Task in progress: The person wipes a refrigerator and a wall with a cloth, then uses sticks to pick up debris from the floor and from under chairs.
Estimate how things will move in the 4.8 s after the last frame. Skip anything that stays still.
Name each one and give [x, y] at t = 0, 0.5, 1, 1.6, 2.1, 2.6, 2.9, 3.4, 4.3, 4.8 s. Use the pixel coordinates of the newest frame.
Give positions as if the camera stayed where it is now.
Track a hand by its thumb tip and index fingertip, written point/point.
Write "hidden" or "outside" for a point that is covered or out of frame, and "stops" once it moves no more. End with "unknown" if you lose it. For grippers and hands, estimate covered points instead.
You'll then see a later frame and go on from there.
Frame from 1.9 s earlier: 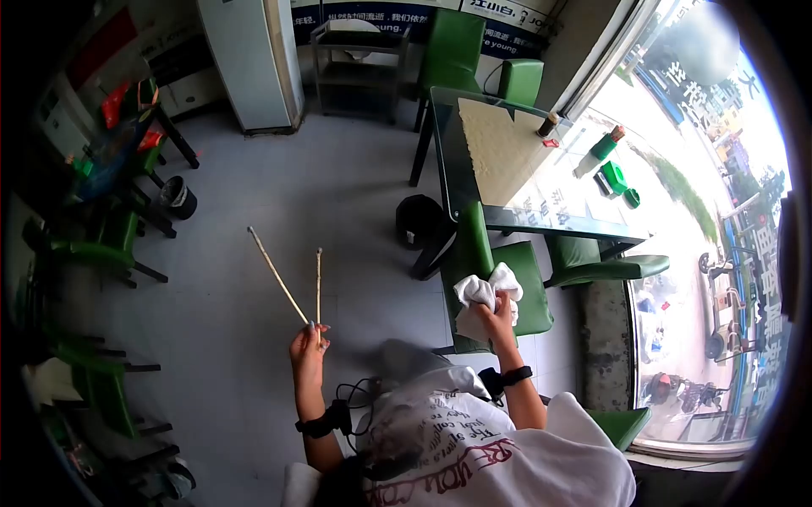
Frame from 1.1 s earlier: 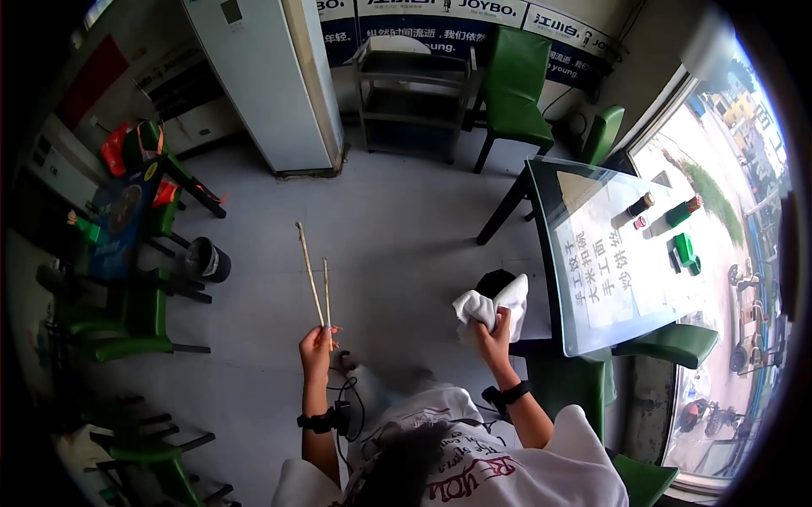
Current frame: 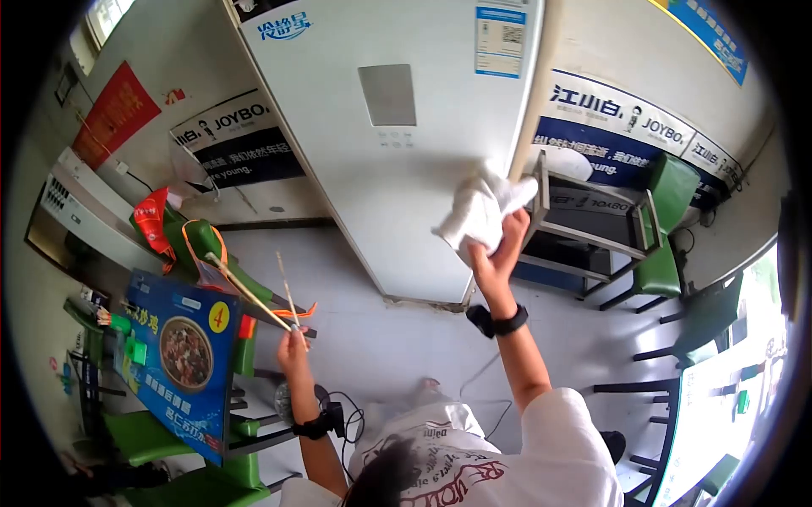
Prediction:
white cloth: [482, 210] [394, 209] [327, 187] [326, 201] [327, 179] [372, 225] [437, 192] [414, 233] [469, 388] [517, 488]
wooden chopstick: [250, 294] [246, 202] [249, 118] [270, 124] [264, 125] [213, 155] [234, 174] [237, 195] [376, 287] [570, 433]
wooden chopstick: [288, 292] [268, 202] [283, 111] [292, 127] [287, 128] [245, 150] [268, 187] [272, 205] [398, 321] [564, 450]
left hand: [295, 330]/[303, 330] [263, 229]/[270, 232] [272, 143]/[278, 143] [285, 147]/[290, 150] [279, 148]/[285, 147] [245, 171]/[253, 173] [263, 194]/[269, 196] [265, 222]/[273, 223] [373, 339]/[378, 343] [544, 448]/[537, 450]
right hand: [474, 241]/[499, 212] [359, 220]/[363, 201] [296, 168]/[303, 150] [296, 182]/[308, 166] [284, 160]/[300, 146] [351, 211]/[368, 200] [404, 176]/[432, 165] [430, 219]/[422, 218] [480, 385]/[478, 391] [544, 496]/[534, 503]

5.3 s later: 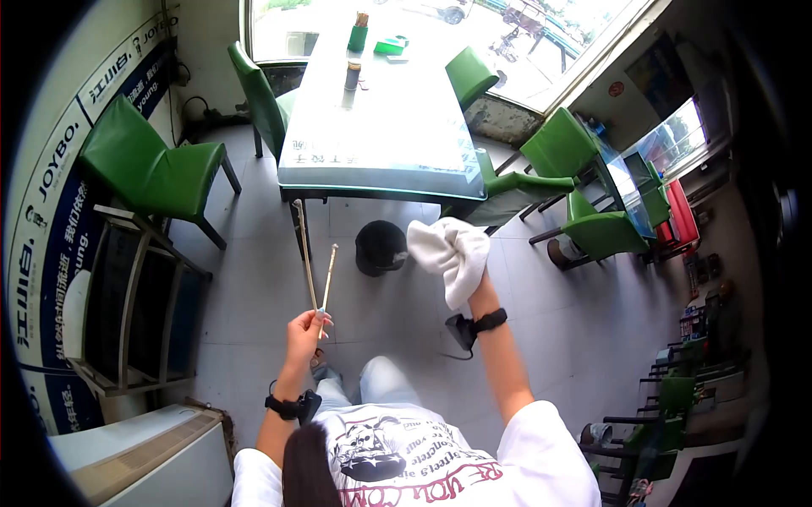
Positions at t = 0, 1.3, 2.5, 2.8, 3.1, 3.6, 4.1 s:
white cloth: [450, 253] [380, 151] stops
wooden chopstick: [307, 257] [321, 242] [316, 206] [336, 215] [352, 229] [334, 209] [338, 207]
wooden chopstick: [327, 284] [319, 206] [336, 203] [340, 203] [354, 219] [389, 201] [352, 201]
left hand: [322, 311]/[329, 317] [335, 259]/[338, 259] [323, 214]/[325, 212] [344, 234]/[347, 233] [359, 249]/[363, 251] [343, 221]/[346, 219] [345, 222]/[346, 219]
right hand: [457, 235]/[449, 237] [322, 213]/[319, 217] [348, 202]/[346, 195] [349, 215]/[347, 211] [370, 234]/[368, 234] [388, 204]/[384, 204] [357, 211]/[356, 210]

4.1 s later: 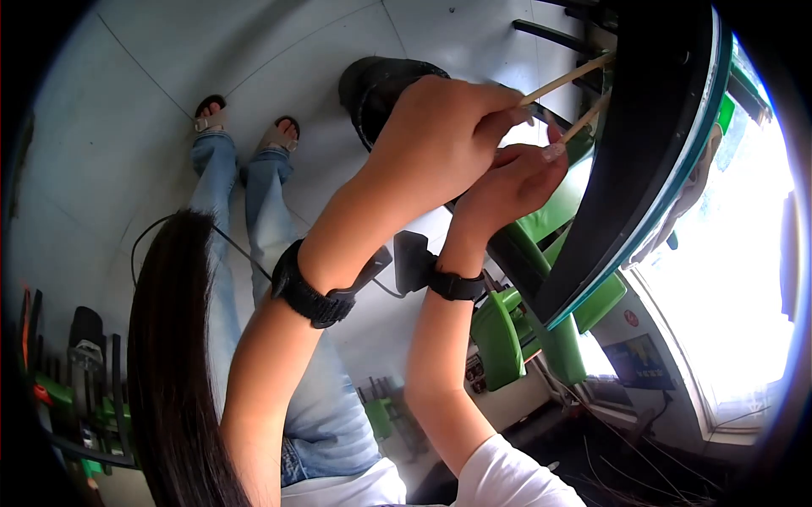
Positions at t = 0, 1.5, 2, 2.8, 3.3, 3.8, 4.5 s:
wooden chopstick: [567, 79] [523, 248] [536, 273] [449, 134] [558, 137] [415, 84] [542, 70]
wooden chopstick: [582, 122] hidden [534, 285] [469, 195] [581, 175] [572, 146] [554, 102]
left hand: [505, 114]/[515, 109] [472, 285]/[463, 284] [516, 289]/[512, 288] [406, 205]/[412, 206] [530, 158]/[537, 142] [384, 150]/[388, 151] [525, 98]/[536, 80]
right hand: [552, 146]/[544, 127] [425, 294]/[416, 296] [501, 296]/[493, 292] [435, 247]/[425, 247] [566, 182]/[550, 168] [476, 168]/[461, 170] [523, 117]/[507, 113]

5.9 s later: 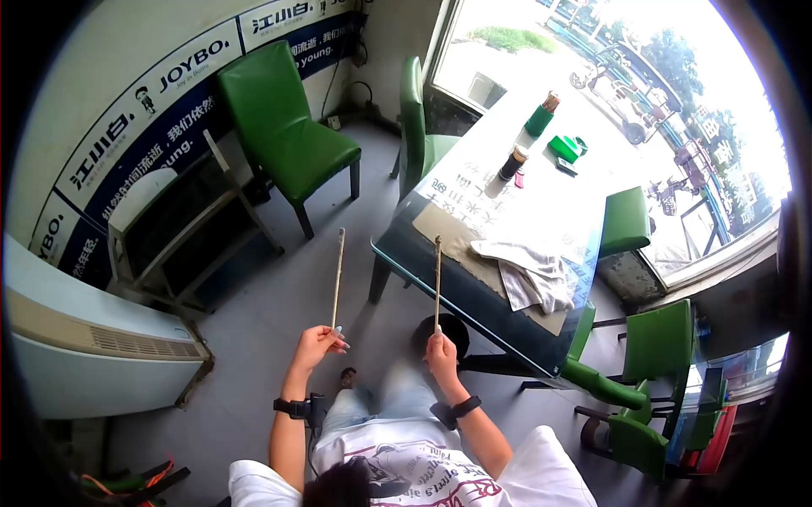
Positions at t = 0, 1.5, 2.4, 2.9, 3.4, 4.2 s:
wooden chopstick: [339, 279] [325, 366] [328, 362] [329, 376] [300, 365] [303, 367]
wooden chopstick: [438, 284] hidden [324, 366] [305, 367] stops
left hand: [338, 331]/[341, 335] [341, 388]/[343, 390] [309, 364]/[308, 362] [311, 382]/[309, 381] [312, 381]/[310, 385] [319, 375]/[316, 378]
right hand: [438, 332]/[430, 349] [396, 368]/[398, 375] [357, 369]/[360, 371] [359, 366]/[362, 369] [350, 380]/[354, 381] [337, 376]/[339, 381]

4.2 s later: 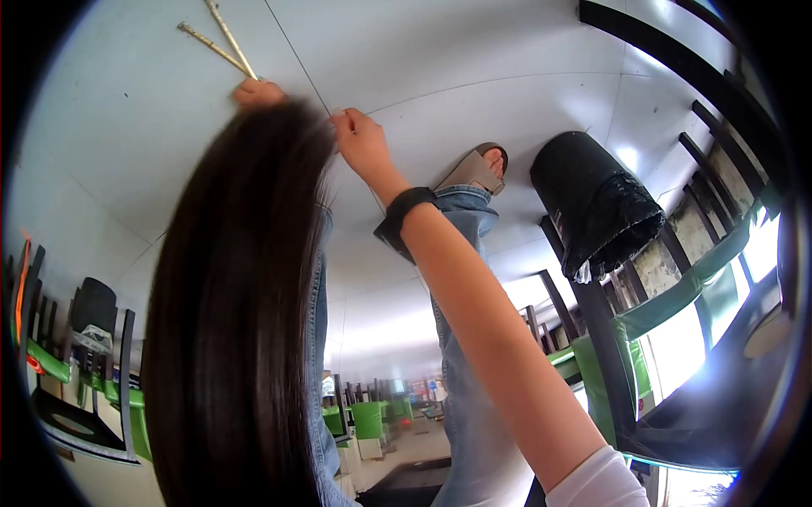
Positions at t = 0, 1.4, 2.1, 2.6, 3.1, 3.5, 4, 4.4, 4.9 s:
wooden chopstick: [231, 38] [259, 24] [399, 60] hidden hidden hidden hidden hidden hidden
wooden chopstick: [213, 48] [316, 52] [453, 93] hidden hidden hidden hidden hidden hidden
left hand: [276, 79]/[261, 88] [304, 93]/[308, 89] [406, 209]/[410, 199] unknown
right hand: [339, 112]/[335, 126] [358, 107]/[363, 92] [439, 215]/[459, 198] unknown

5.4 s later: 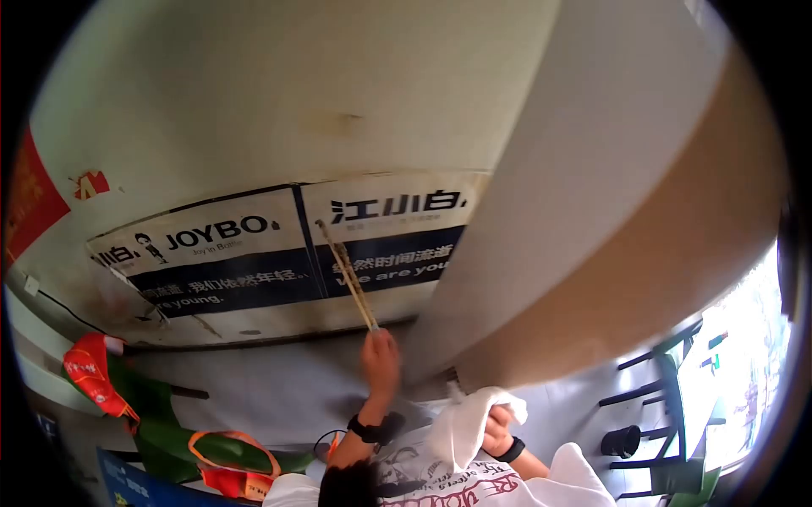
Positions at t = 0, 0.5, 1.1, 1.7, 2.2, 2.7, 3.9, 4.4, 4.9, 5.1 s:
white cloth: [472, 423] [291, 221] [212, 245] [154, 264] [167, 267] [167, 270] [171, 277] [102, 264] [92, 256] [83, 251]
wooden chopstick: [345, 276] [195, 240] [124, 253] [56, 290] [78, 324] [89, 360] [37, 288] [37, 270] stops
wooden chopstick: [358, 286] [204, 243] [136, 248] [59, 286] hidden hidden [40, 284] [41, 265] stops
left hand: [377, 333]/[388, 343] [224, 256]/[232, 260] [152, 242]/[162, 242] [71, 282]/[76, 282] [89, 321]/[91, 321] [103, 357]/[102, 360] [51, 276]/[56, 274] [51, 262]/[56, 261] stops
right hand: [466, 421]/[463, 418] [285, 226]/[285, 215] [208, 254]/[200, 252] [152, 267]/[146, 266] [163, 278]/[159, 275] [165, 273]/[160, 269] [167, 281]/[165, 276] [101, 264]/[96, 258] [91, 258]/[86, 250] [83, 253]/[77, 245]

